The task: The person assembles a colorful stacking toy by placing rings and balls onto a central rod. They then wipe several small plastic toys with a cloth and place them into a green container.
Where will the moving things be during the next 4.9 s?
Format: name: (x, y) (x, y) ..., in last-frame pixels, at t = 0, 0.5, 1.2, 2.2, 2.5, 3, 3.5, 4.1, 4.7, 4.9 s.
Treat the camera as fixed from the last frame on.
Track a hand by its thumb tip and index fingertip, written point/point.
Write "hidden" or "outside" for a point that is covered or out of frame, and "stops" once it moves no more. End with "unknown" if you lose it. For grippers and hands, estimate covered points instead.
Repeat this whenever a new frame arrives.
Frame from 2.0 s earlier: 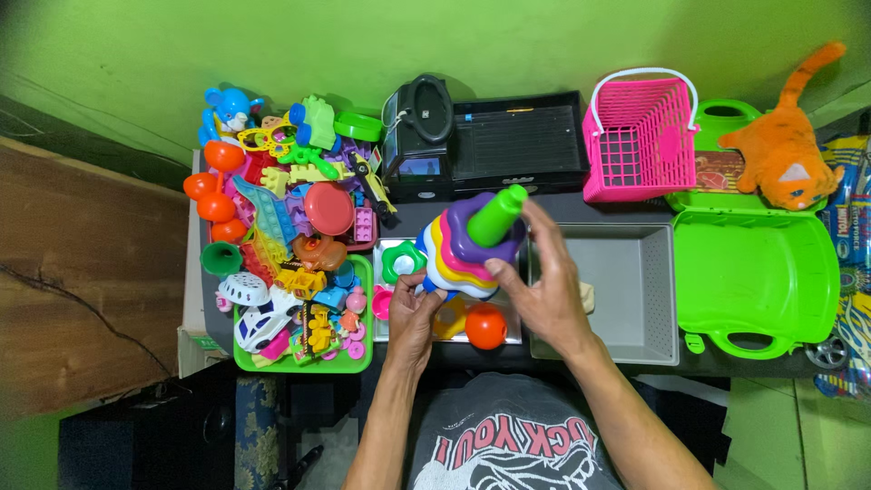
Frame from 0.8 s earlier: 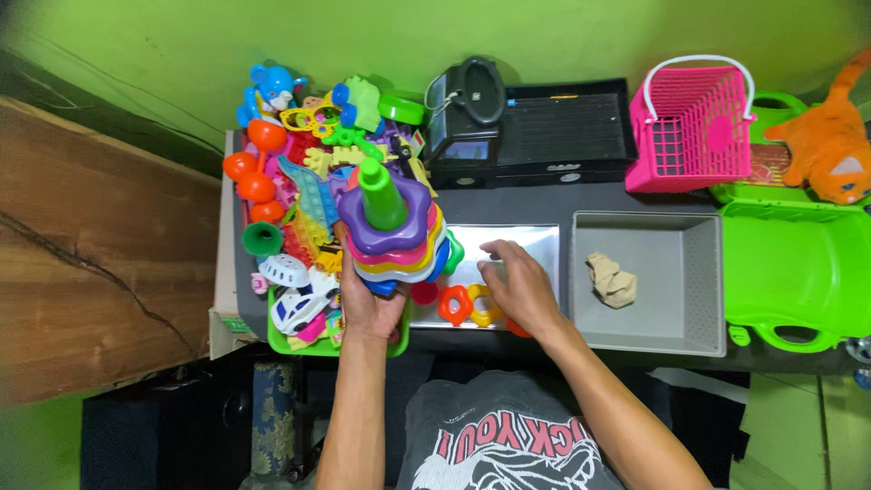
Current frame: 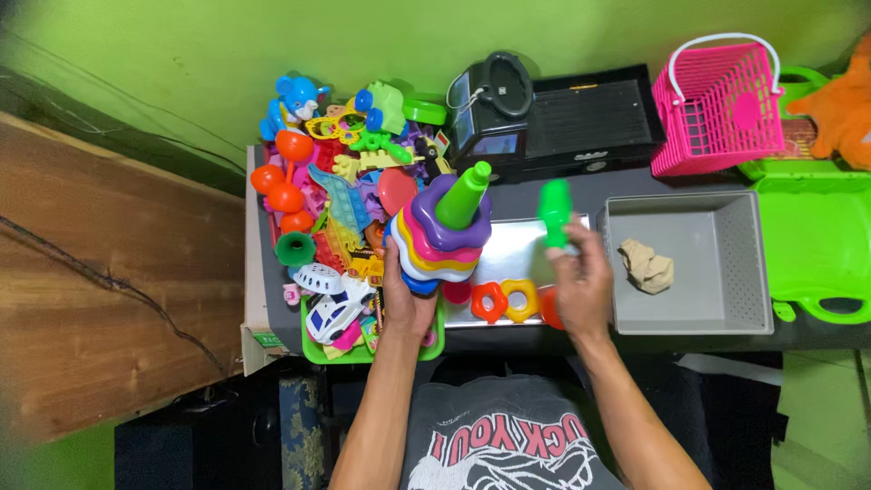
ring stacking toy with blue base and green rod: (438, 235) (453, 236) (469, 223) (504, 210) (512, 210) (493, 214) (472, 212) (452, 205) (474, 212) (469, 208)
green flower-shaped ring: (555, 214) (493, 215) (523, 215) (564, 205) (574, 204) (549, 191) (520, 180) (500, 172) (525, 202) (520, 203)
small yellow flower-shaped ring: (517, 299) (517, 299) (517, 299) (517, 299) (517, 299) (517, 299) (508, 297) (522, 267) (553, 198) (543, 204)
left hand: (389, 239)/(416, 219) (402, 235)/(427, 216) (423, 248)/(410, 219) (458, 243)/(440, 215) (456, 246)/(441, 216) (438, 227)/(450, 216) (417, 222)/(431, 207) (401, 220)/(419, 213) (420, 222)/(425, 208) (420, 232)/(413, 212)
right hand: (550, 248)/(554, 224) (505, 252)/(544, 186) (528, 227)/(531, 191) (569, 227)/(568, 174) (579, 225)/(575, 174) (559, 221)/(574, 165) (513, 316)/(509, 275) (534, 261)/(541, 243) (576, 199)/(569, 169) (558, 200)/(558, 174)

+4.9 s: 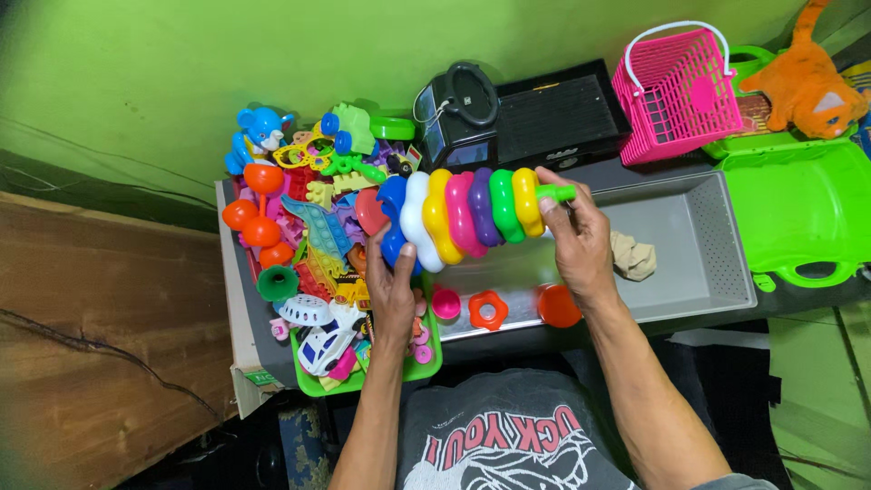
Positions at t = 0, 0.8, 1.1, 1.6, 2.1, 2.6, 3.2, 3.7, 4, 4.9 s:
ring stacking toy with blue base and green rod: (455, 215) (481, 194) (499, 175) (557, 158) (562, 158) (579, 157) (570, 193) (560, 206) (546, 205) (535, 192)
green flower-shaped ring: (505, 206) (530, 221) (542, 215) (585, 208) (598, 204) (643, 166) (605, 188) (590, 203) (583, 198) (587, 176)
small yellow flower-shaped ring: (527, 203) (547, 232) (565, 228) (609, 222) (635, 213) (696, 158) (655, 175) (633, 191) (627, 185) (628, 165)
left hand: (407, 245)/(398, 224) (428, 208)/(403, 182) (498, 193)/(413, 152) (525, 187)/(482, 152) (531, 186)/(540, 161) (506, 201)/(490, 175) (611, 235)/(582, 158) (601, 231)/(565, 196) (561, 219)/(516, 188) (472, 216)/(463, 199)
right hand: (543, 199)/(539, 173) (549, 237)/(551, 218) (562, 241)/(559, 234) (597, 238)/(595, 238) (616, 236)/(624, 224) (675, 183)/(699, 155) (643, 196)/(653, 167) (628, 207)/(632, 178) (624, 201)/(625, 173) (628, 147)/(630, 170)

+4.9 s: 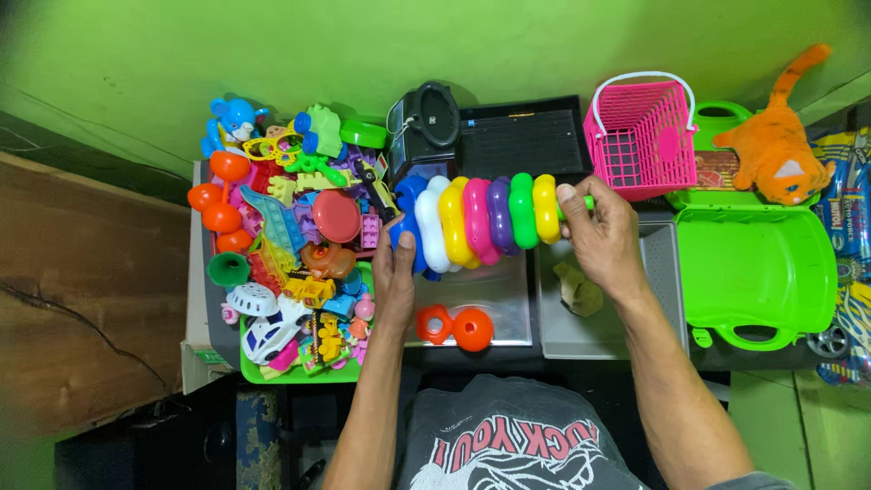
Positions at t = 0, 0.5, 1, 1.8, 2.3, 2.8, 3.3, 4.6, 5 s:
ring stacking toy with blue base and green rod: (471, 220) (446, 214) (434, 215) (406, 231) (385, 229) (384, 223) (382, 222) (401, 211) (451, 266)
green flower-shaped ring: (523, 211) (495, 214) (482, 224) (434, 219) (412, 214) (423, 208) (420, 215) (450, 213) (467, 226)
small yellow flower-shaped ring: (546, 208) (516, 213) (503, 232) (458, 206) (437, 201) (447, 200) (442, 214) (472, 214) (472, 203)
small orange flower-shaped ring: (434, 324) (434, 324) (434, 324) (429, 320) (425, 318) (425, 308) (472, 211) (507, 212) (494, 175)
left hand: (405, 236)/(410, 217) (371, 231)/(381, 201) (367, 225)/(365, 190) (348, 241)/(366, 221) (326, 241)/(346, 221) (323, 238)/(337, 216) (329, 241)/(327, 212) (342, 253)/(334, 212) (401, 267)/(438, 265)
right hand: (561, 189)/(565, 211) (536, 191)/(544, 215) (526, 200)/(526, 224) (427, 342)/(421, 308) (424, 330)/(422, 297) (418, 326)/(422, 291) (450, 243)/(480, 192) (507, 228)/(517, 208) (493, 171)/(477, 148)

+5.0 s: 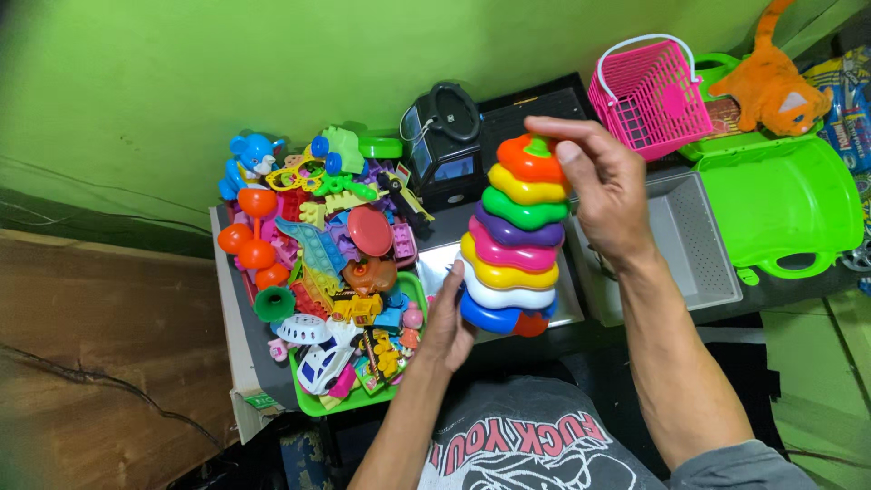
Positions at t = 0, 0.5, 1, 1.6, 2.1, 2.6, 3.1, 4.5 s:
ring stacking toy with blue base and green rod: (514, 250) (523, 235) (474, 248) (453, 274) (449, 252) (447, 248) (450, 245) (541, 252)
green flower-shaped ring: (524, 208) (528, 188) (491, 208) (467, 243) (484, 228) (492, 220) (500, 224) (564, 215)
small yellow flower-shaped ring: (525, 185) (531, 168) (499, 188) (473, 227) (497, 214) (511, 208) (521, 216) (574, 199)
small orange flower-shaped ring: (532, 159) (532, 146) (514, 162) (486, 203) (514, 194) (530, 197) (542, 210) (583, 182)
orange ball with a hole: (531, 323) (531, 323) (531, 323) (524, 315) (581, 177) (584, 172) (583, 188) (608, 151)
left hand: (456, 263)/(484, 258) (460, 279)/(485, 288) (414, 254)/(452, 242) (407, 260)/(442, 242) (395, 259)/(423, 237) (392, 259)/(406, 213) (392, 248)/(390, 200) (460, 285)/(508, 286)
right hand: (563, 143)/(539, 125) (552, 130)/(537, 126) (533, 171)/(545, 125) (517, 338)/(531, 290) (549, 226)/(589, 126) (576, 220)/(584, 128) (567, 230)/(573, 156) (606, 156)/(620, 130)

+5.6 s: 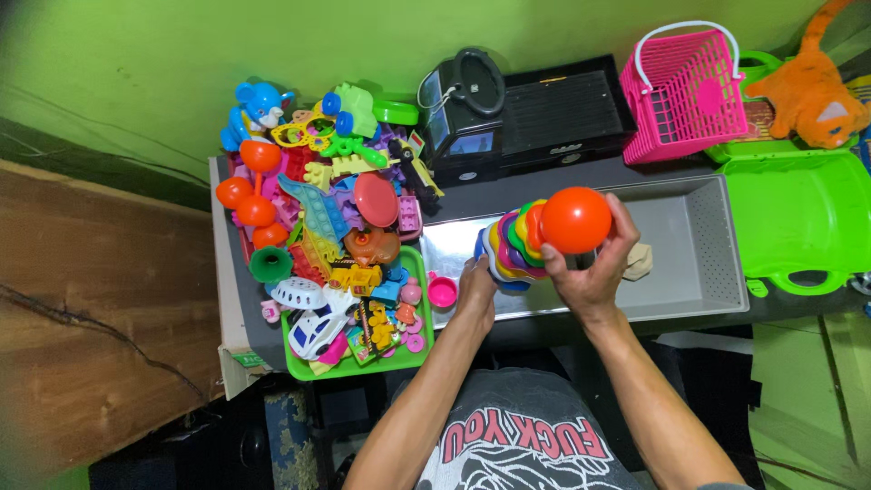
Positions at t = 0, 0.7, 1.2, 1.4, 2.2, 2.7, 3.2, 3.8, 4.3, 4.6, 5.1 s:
green flower-shaped ring: (527, 233) (506, 242) (506, 242) (506, 242) (506, 242) (506, 242) hidden hidden hidden hidden hidden
small yellow flower-shaped ring: (535, 230) (512, 248) (512, 248) (512, 248) (512, 248) hidden hidden hidden hidden hidden hidden
small orange flower-shaped ring: (543, 227) (519, 248) (519, 248) (519, 248) (519, 248) hidden hidden hidden hidden hidden hidden
orange ball with a hole: (576, 220) (545, 249) stops
beige cloth: (636, 260) (618, 250) (697, 268) (541, 318) (381, 239) (474, 255) (729, 191) (716, 204) (631, 228) (698, 178) (670, 156)
orange dumbbell-shaped rattle: (257, 184) (257, 184) (257, 184) (257, 184) (265, 185) (445, 250) (614, 274) (637, 237) (590, 221) (553, 173) (553, 175)
left hand: (482, 255)/(487, 252) (485, 269)/(475, 259) (447, 292)/(448, 275) (389, 275)/(381, 260) (270, 198)/(258, 182) (439, 259)/(446, 244) (626, 288)/(617, 279) (651, 249)/(635, 234) (613, 196)/(574, 156) (488, 149)/(505, 152) (506, 174)/(518, 175)
right hand: (543, 248)/(609, 199) (605, 264)/(631, 232) (670, 295)/(693, 286) (533, 332)/(542, 304) (402, 242)/(405, 238) (464, 261)/(488, 243) (694, 172)/(652, 184) (665, 206)/(625, 194) (596, 230)/(601, 218) (636, 177)/(629, 144) (626, 138)/(615, 116)

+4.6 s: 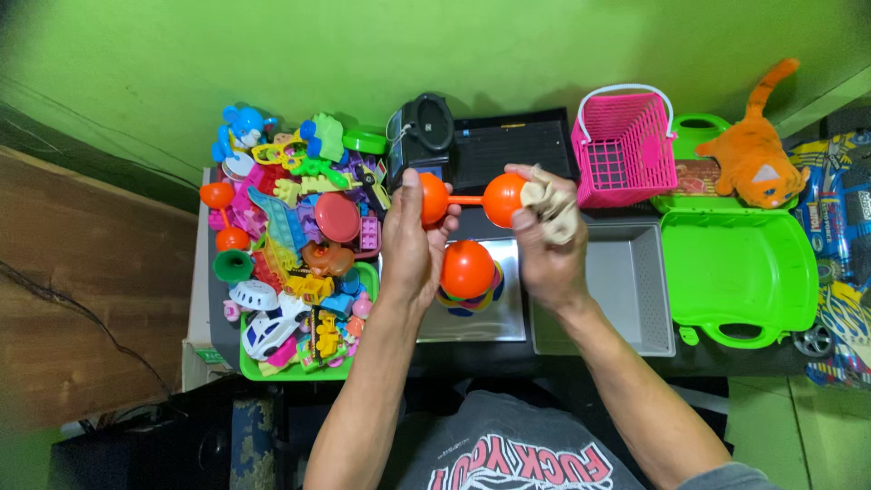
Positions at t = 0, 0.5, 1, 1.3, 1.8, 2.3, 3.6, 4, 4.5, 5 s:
beige cloth: (551, 207) (532, 187) (548, 153) (481, 170) (504, 176) (529, 161) (574, 247) (558, 288) (546, 296) (523, 304)
orange dumbbell-shaped rattle: (465, 200) (463, 202) (468, 210) (439, 175) (447, 214) (438, 193) (553, 239) (540, 284) (531, 295) (510, 299)
left hand: (413, 176)/(435, 180) (424, 198)/(442, 201) (464, 220)/(457, 216) (424, 182)/(433, 194) (457, 221)/(462, 205) (450, 205)/(404, 183) (509, 307)/(436, 250) (494, 288)/(440, 251) (490, 320)/(421, 269) (484, 309)/(424, 268)
right hand: (523, 206)/(526, 178) (512, 171)/(515, 153) (549, 134)/(513, 146) (474, 155)/(445, 147) (494, 159)/(467, 155) (514, 142)/(492, 142) (552, 237)/(546, 237) (541, 281)/(535, 279) (532, 292)/(527, 284) (510, 301)/(505, 291)

